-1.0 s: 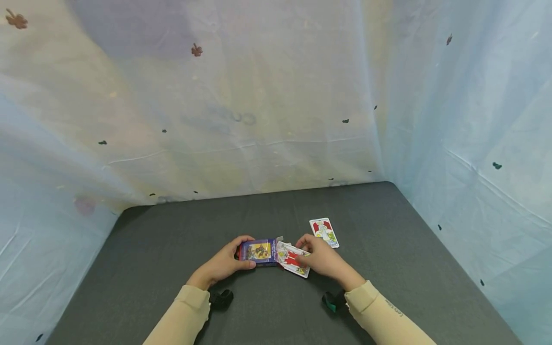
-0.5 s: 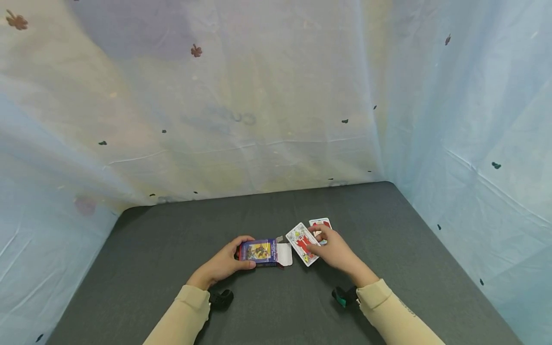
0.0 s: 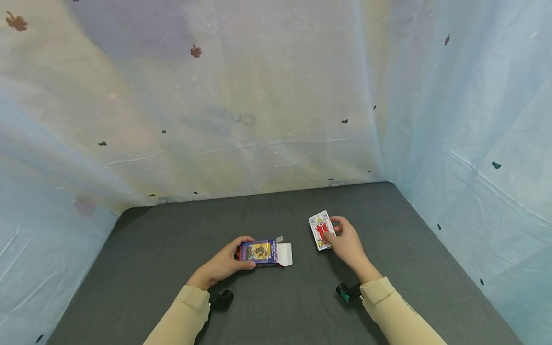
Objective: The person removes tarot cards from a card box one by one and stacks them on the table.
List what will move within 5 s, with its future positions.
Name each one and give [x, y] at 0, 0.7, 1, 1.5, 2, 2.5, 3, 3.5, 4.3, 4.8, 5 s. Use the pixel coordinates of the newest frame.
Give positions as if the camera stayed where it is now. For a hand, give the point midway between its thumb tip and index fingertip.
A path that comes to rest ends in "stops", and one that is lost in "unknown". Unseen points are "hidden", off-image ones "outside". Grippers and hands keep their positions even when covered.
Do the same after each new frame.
right hand: [324, 226] [326, 225] [327, 224] [325, 224] [327, 227] [328, 229] [328, 231] [328, 232] [328, 235] [326, 240] [327, 243]

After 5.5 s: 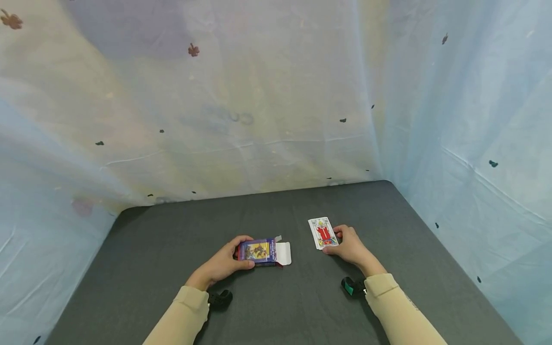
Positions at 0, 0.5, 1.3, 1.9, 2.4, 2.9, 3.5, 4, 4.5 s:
right hand: [325, 241] [325, 241] [300, 235] [275, 247] [270, 250] [270, 250] [273, 250] [283, 245] [291, 241]

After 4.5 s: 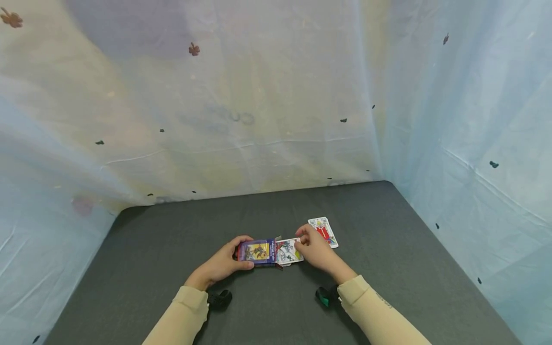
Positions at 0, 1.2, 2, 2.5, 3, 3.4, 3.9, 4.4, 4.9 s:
tarot card with blue and white illustration: [287, 251] [301, 253] [325, 226] [327, 227] [325, 228] [324, 230] stops
right hand: [292, 241] [300, 249] [326, 224] [330, 225] [330, 227] [328, 231] [330, 232] [331, 233] [325, 240]

